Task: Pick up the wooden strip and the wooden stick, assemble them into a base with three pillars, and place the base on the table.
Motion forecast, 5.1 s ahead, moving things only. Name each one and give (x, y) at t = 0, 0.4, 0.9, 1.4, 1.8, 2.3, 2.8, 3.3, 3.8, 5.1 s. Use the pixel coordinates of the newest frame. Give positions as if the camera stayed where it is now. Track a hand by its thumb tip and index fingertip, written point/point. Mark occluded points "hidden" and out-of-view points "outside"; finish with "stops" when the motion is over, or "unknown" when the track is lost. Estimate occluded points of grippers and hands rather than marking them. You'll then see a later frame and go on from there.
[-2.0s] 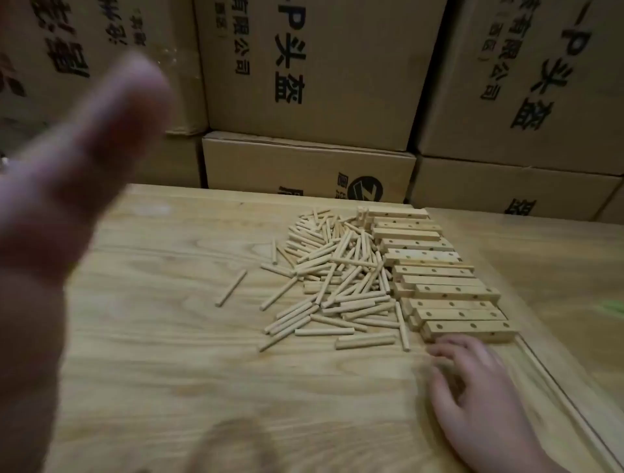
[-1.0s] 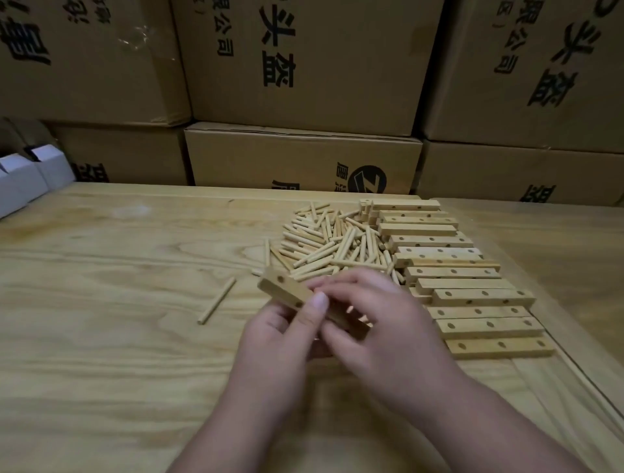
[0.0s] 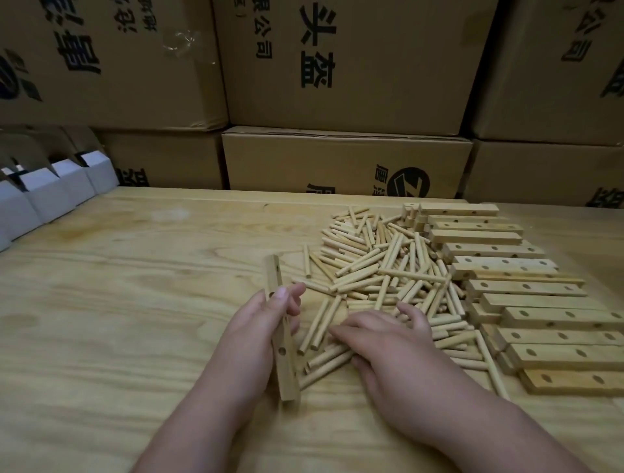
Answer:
wooden strip with holes: (281, 329) (268, 319) (322, 343) (305, 336) (309, 347) (310, 357) (316, 366) (328, 376) (326, 381) (297, 324)
round wooden stick: (330, 355) (328, 341) (347, 285) (377, 248) (346, 285) (359, 292) (363, 300) (380, 308) (376, 317) (324, 247)
left hand: (284, 287)/(294, 314) (253, 281)/(278, 301) (319, 295)/(347, 299) (306, 296)/(327, 297) (300, 285)/(347, 292) (304, 287)/(342, 299) (315, 295)/(354, 313) (330, 298)/(354, 297) (331, 305)/(361, 343) (290, 287)/(321, 301)
right hand: (352, 350)/(322, 326) (346, 341)/(334, 330) (358, 318)/(337, 299) (382, 279)/(377, 269) (370, 295)/(362, 284) (371, 297)/(359, 286) (371, 301)/(361, 295) (360, 311)/(361, 320) (357, 314)/(358, 325) (367, 305)/(396, 312)

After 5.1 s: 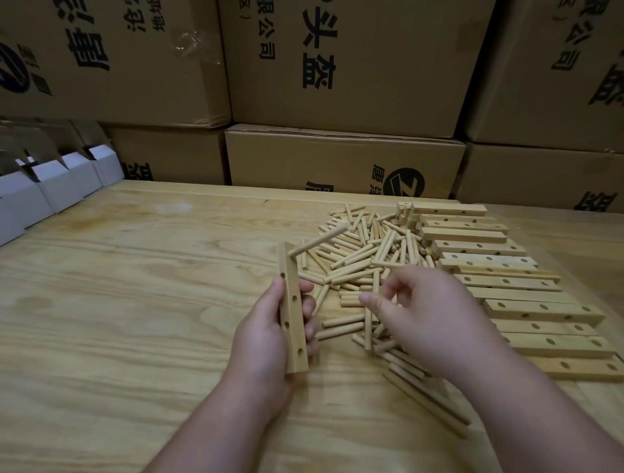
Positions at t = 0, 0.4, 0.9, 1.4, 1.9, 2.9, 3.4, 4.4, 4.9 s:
wooden strip with holes: (293, 308) (291, 307) (292, 308) (295, 308) (297, 308) (259, 294) stops
round wooden stick: (319, 240) (313, 239) (313, 240) (323, 243) (336, 251) (280, 228) (277, 230) (274, 230) (282, 237)
round wooden stick: hidden hidden (359, 278) (335, 299) (340, 299) (291, 270) (290, 271) (289, 269) (295, 276)
left hand: (287, 276)/(315, 288) (281, 275)/(314, 284) (284, 277)/(307, 283) (288, 275)/(316, 282) (291, 278)/(316, 284) (250, 263)/(275, 263) (250, 266)/(274, 267) (243, 263)/(267, 262) (246, 263)/(266, 263)
right hand: (356, 292)/(382, 300) (363, 328)/(393, 349) (379, 280)/(378, 289) (358, 298)/(358, 301) (347, 305)/(351, 304) (352, 291)/(349, 299) (338, 327)/(338, 317) (335, 320)/(332, 315) (327, 321)/(324, 317)

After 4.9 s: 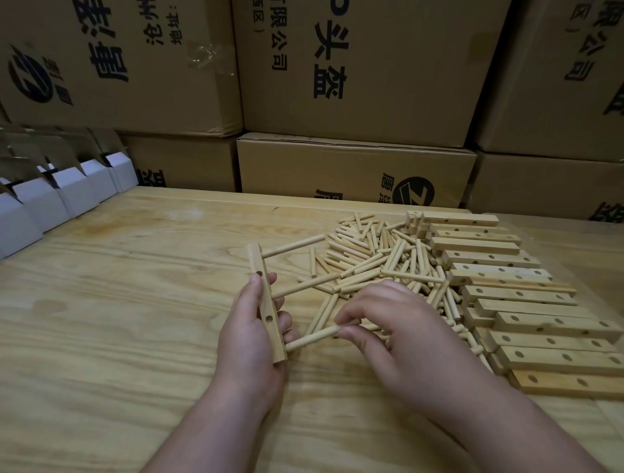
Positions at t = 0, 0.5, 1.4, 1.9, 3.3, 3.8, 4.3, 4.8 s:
wooden strip with holes: (267, 303) (271, 303) (278, 307) (280, 308) (272, 227) (277, 216) stops
round wooden stick: (293, 246) (296, 244) (307, 247) (309, 247) (229, 194) (253, 191) (254, 194) (257, 195)
round wooden stick: (305, 285) (308, 285) (316, 290) (319, 291) (276, 194) stops
round wooden stick: (318, 336) (321, 332) (322, 344) (323, 346) (314, 190) (302, 195) stops
left hand: (258, 271)/(277, 272) (260, 272)/(284, 271) (266, 274)/(293, 275) (267, 276)/(295, 279) (248, 279)/(248, 269) (241, 290)/(253, 282) (242, 292)/(259, 287) (260, 288)/(273, 287)
right hand: (338, 331)/(334, 327) (340, 331)/(334, 325) (321, 343)/(309, 340) (324, 345)/(310, 343) (316, 225)/(314, 222) (301, 215)/(304, 218) (303, 216)/(308, 218) (319, 207)/(326, 202)

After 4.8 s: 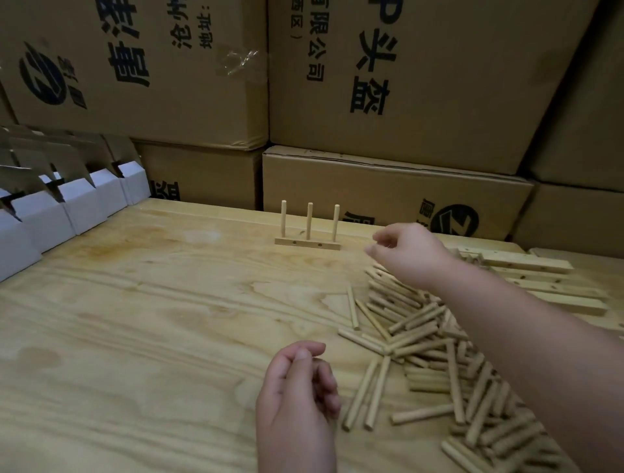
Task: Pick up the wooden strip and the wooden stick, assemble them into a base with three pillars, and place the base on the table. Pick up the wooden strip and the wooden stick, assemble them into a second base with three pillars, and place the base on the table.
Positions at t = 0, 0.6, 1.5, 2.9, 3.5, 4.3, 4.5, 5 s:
wooden strip with holes: hidden outside outside outside (431, 402) (427, 403) (423, 403) (428, 460)
round wooden stick: hidden hidden hidden hidden hidden outside (532, 448) (518, 374)
left hand: (301, 352)/(320, 356) (387, 418)/(389, 374) (412, 440)/(440, 425) (466, 456)/(463, 402) (428, 414)/(417, 380) (426, 415)/(408, 374) (415, 400)/(419, 374) (422, 429)/(446, 388)
right hand: (366, 244)/(370, 236) outside (571, 386)/(565, 353) outside outside outside (519, 466)/(553, 463) (526, 369)/(512, 394)

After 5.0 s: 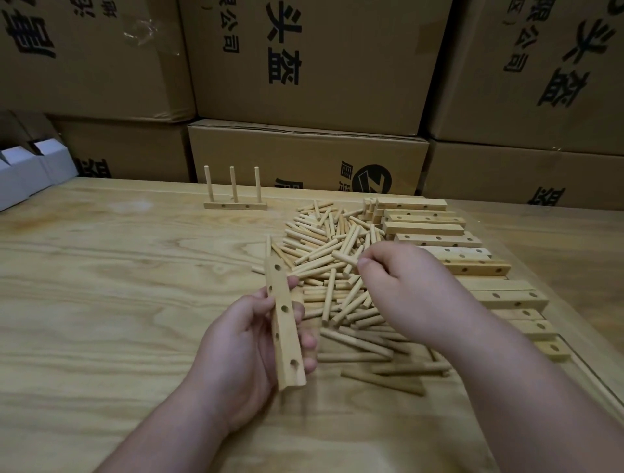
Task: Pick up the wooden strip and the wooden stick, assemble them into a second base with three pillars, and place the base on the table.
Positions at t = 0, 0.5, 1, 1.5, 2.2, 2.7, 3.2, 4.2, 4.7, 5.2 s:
wooden strip with holes: (285, 324) (324, 407) (290, 342) (286, 343) (289, 371) (289, 372) (289, 371) (292, 374) (264, 298) (269, 300)
round wooden stick: (357, 262) (366, 246) (340, 269) (326, 290) (329, 305) (330, 304) (324, 306) (330, 308) (289, 230) (296, 233)
left hand: (277, 301)/(308, 280) (349, 386)/(377, 395) (295, 302)/(317, 299) (284, 286)/(316, 297) (291, 290)/(319, 318) (292, 292)/(315, 319) (292, 292)/(313, 319) (298, 291)/(319, 318) (253, 277)/(286, 286) (261, 278)/(293, 287)
right hand: (360, 257)/(354, 277) (367, 245)/(360, 258) (341, 269)/(335, 275) (319, 288)/(313, 285) (308, 298)/(323, 304) (313, 300)/(323, 313) (312, 299)/(316, 313) (315, 300)/(319, 314) (359, 286)/(361, 306) (347, 336)/(351, 334)

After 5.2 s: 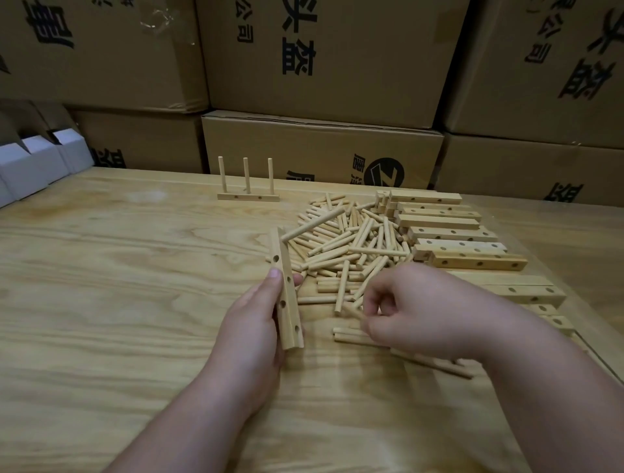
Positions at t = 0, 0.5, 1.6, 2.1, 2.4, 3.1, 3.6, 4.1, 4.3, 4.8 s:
wooden strip with holes: (286, 289) (303, 301) (308, 310) (309, 311) (304, 302) (291, 280) (284, 288) (272, 287) (266, 289) (273, 288)
round wooden stick: (313, 223) (347, 238) (352, 250) (353, 251) (346, 242) (257, 222) (275, 216) (300, 229) (267, 214) (305, 223)
round wooden stick: (363, 316) (348, 288) (339, 303) (341, 304) (336, 296) (302, 236) (306, 244) (315, 267) (286, 250) (318, 270)
round wooden stick: hidden hidden hidden hidden hidden hidden (362, 284) (326, 320) (319, 319) (322, 331)
left hand: (278, 267)/(310, 277) (293, 274)/(321, 310) (296, 277)/(318, 316) (299, 277)/(321, 313) (288, 273)/(314, 309) (288, 271)/(293, 266) (271, 273)/(291, 257) (255, 272)/(286, 258) (238, 261)/(282, 275) (253, 263)/(284, 278)
right hand: (362, 325)/(367, 324) (332, 289)/(338, 291) (323, 296)/(348, 329) (324, 297)/(340, 325) (321, 271)/(332, 298) (365, 346)/(372, 342) (362, 296)/(365, 302) (306, 320)/(314, 327) (295, 318)/(303, 332) (293, 333)/(303, 340)

